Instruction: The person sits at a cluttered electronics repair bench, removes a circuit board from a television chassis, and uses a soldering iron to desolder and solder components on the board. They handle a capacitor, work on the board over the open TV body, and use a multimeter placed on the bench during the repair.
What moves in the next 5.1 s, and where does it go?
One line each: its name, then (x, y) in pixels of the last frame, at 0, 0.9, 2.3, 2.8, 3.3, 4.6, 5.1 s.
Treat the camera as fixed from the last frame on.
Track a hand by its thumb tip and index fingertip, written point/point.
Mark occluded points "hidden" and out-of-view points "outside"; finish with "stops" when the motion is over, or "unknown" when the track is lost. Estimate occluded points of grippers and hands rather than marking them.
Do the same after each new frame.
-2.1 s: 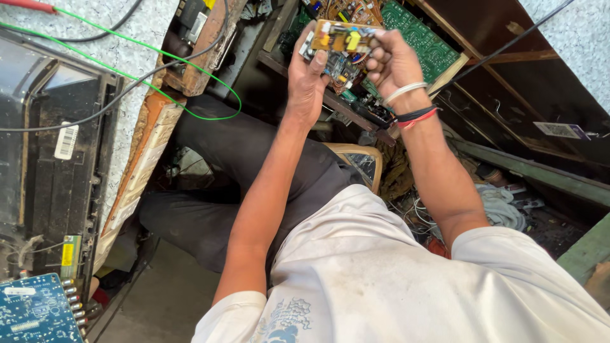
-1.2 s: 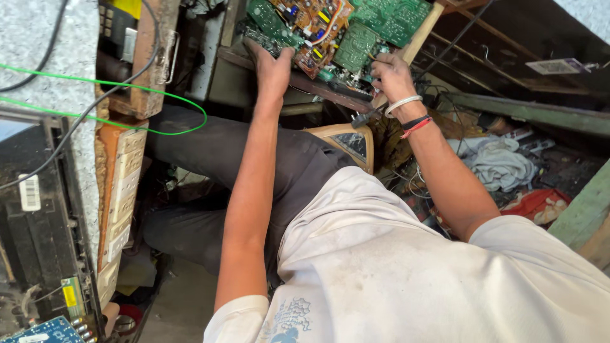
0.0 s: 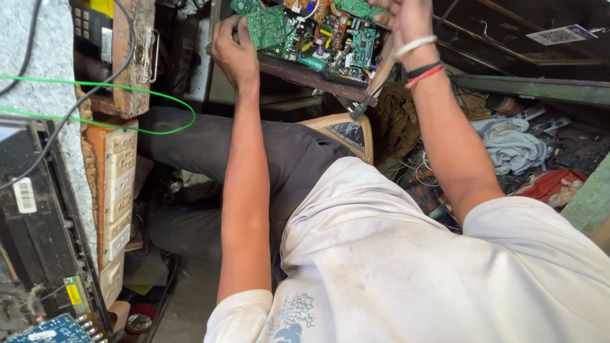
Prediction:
small green board with yellow transformer: (361, 48) (346, 47) outside stops
left hand: (244, 14)/(240, 11) (277, 34)/(263, 16) (230, 140)/(216, 124) unknown

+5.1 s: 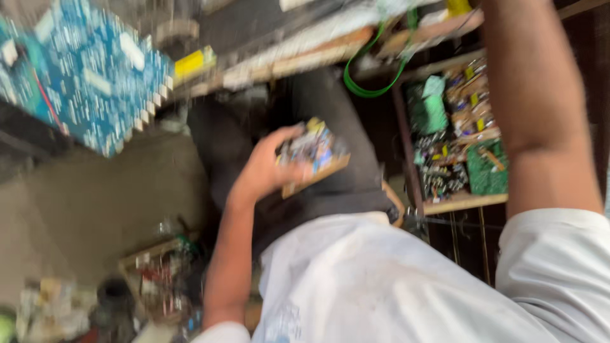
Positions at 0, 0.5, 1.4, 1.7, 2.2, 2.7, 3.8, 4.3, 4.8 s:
power supply circuit board: (313, 155) (308, 125) (324, 91) (331, 86) (330, 92) (331, 90) (331, 80) stops
yellowish-handled screwdriver: hidden hidden (376, 124) (370, 116) (371, 111) (368, 111) (362, 101) (368, 95) (380, 94)
left hand: (308, 174)/(301, 132) (301, 128)/(313, 116) (335, 126)/(301, 93) (355, 113)/(347, 57) (348, 108)/(340, 72) (344, 106)/(340, 80) (349, 96)/(347, 70) (351, 97)/(349, 71) (354, 97)/(353, 70)

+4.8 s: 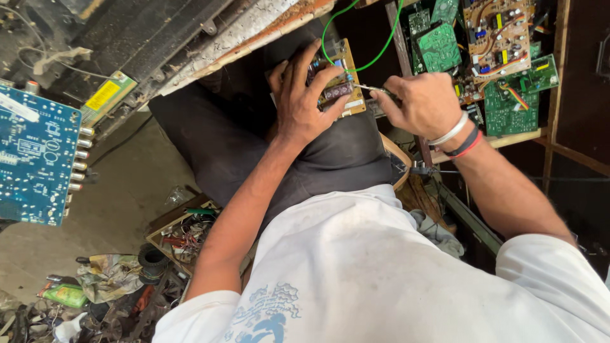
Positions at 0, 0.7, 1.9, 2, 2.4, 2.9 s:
power supply circuit board: (319, 82) (321, 81) (314, 128) (313, 128) (333, 134) (336, 128)
dark cylindrical capacitor: (337, 91) (339, 90) (297, 142) (297, 140) (310, 128) (312, 136)
left hand: (345, 97)/(339, 69) (347, 97)/(344, 69) (316, 146)/(306, 132) (316, 146)/(307, 131) (322, 134)/(321, 120) (312, 141)/(309, 125)
right hand: (374, 96)/(395, 99) (357, 93)/(375, 82) unknown

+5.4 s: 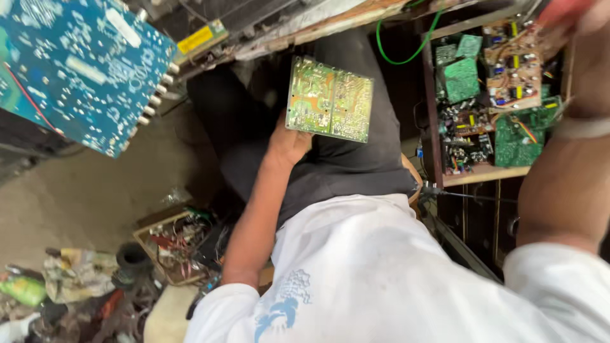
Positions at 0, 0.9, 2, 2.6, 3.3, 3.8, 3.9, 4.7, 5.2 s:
power supply circuit board: (330, 99) (348, 101) (352, 99) (355, 103) (349, 101) (345, 94) stops
red soldering iron: (560, 11) (419, 102) (420, 96) (424, 94) (419, 99) (416, 111) (416, 113) (407, 118) (408, 115)
left hand: (302, 110)/(307, 101) (324, 118)/(330, 100) (339, 115)/(341, 99) (340, 115)/(341, 104) (336, 117)/(337, 104) (329, 108)/(332, 99) (328, 108)/(332, 99) (317, 105)/(324, 99) (316, 104)/(324, 100)
right hand: (527, 45)/(528, 38) (426, 108)/(421, 95) (438, 87)/(425, 91) (439, 92)/(431, 86) (435, 95)/(424, 89) (422, 123)/(423, 107) (421, 128)/(424, 110) (415, 133)/(413, 116) (414, 131)/(414, 114)

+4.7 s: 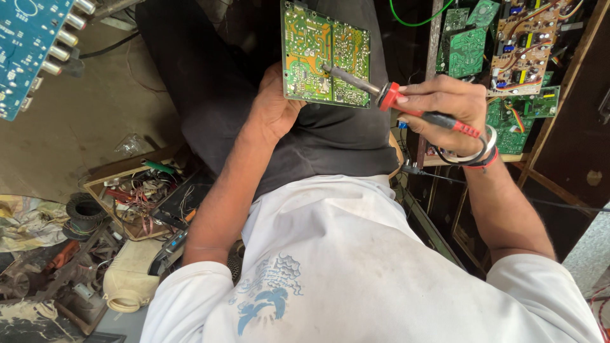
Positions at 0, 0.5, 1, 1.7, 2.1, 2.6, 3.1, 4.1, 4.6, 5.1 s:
red soldering iron: (397, 99) (400, 94) (395, 96) (396, 96) (386, 108) (388, 103) (398, 102) (401, 101) (379, 124) (382, 126)
left hand: (297, 68)/(305, 62) (295, 67)/(305, 63) (293, 69)/(303, 63) (293, 69)/(303, 64) (292, 70)/(301, 64) (292, 71)/(302, 64) (304, 76)/(307, 69) (307, 77)/(310, 70) (301, 73)/(308, 66) (305, 77)/(309, 68)
right hand: (404, 118)/(405, 98) (402, 114)/(407, 95) (401, 114)/(401, 95) (396, 112)/(400, 92) (389, 126)/(390, 111) (391, 122)/(392, 103) (401, 113)/(403, 96) (408, 114)/(407, 97) (384, 141)/(385, 127) (385, 144)/(387, 129)

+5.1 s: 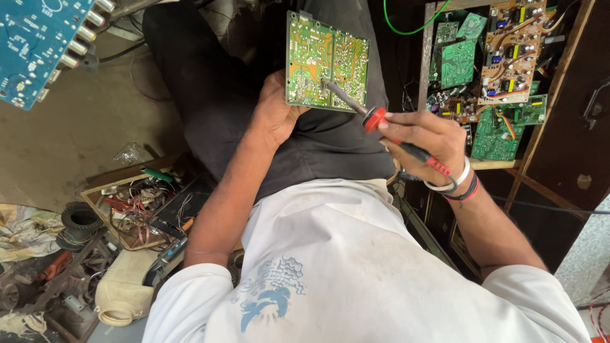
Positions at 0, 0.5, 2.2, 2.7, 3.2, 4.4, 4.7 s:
power supply circuit board: (327, 63) (328, 68) outside hidden hidden hidden hidden
dark cylindrical capacitor: hidden hidden outside outside outside (266, 88) (264, 89)
left hand: (306, 79)/(310, 71) (305, 87)/(310, 76) outside outside outside (279, 117)/(223, 39) (269, 116)/(223, 22)

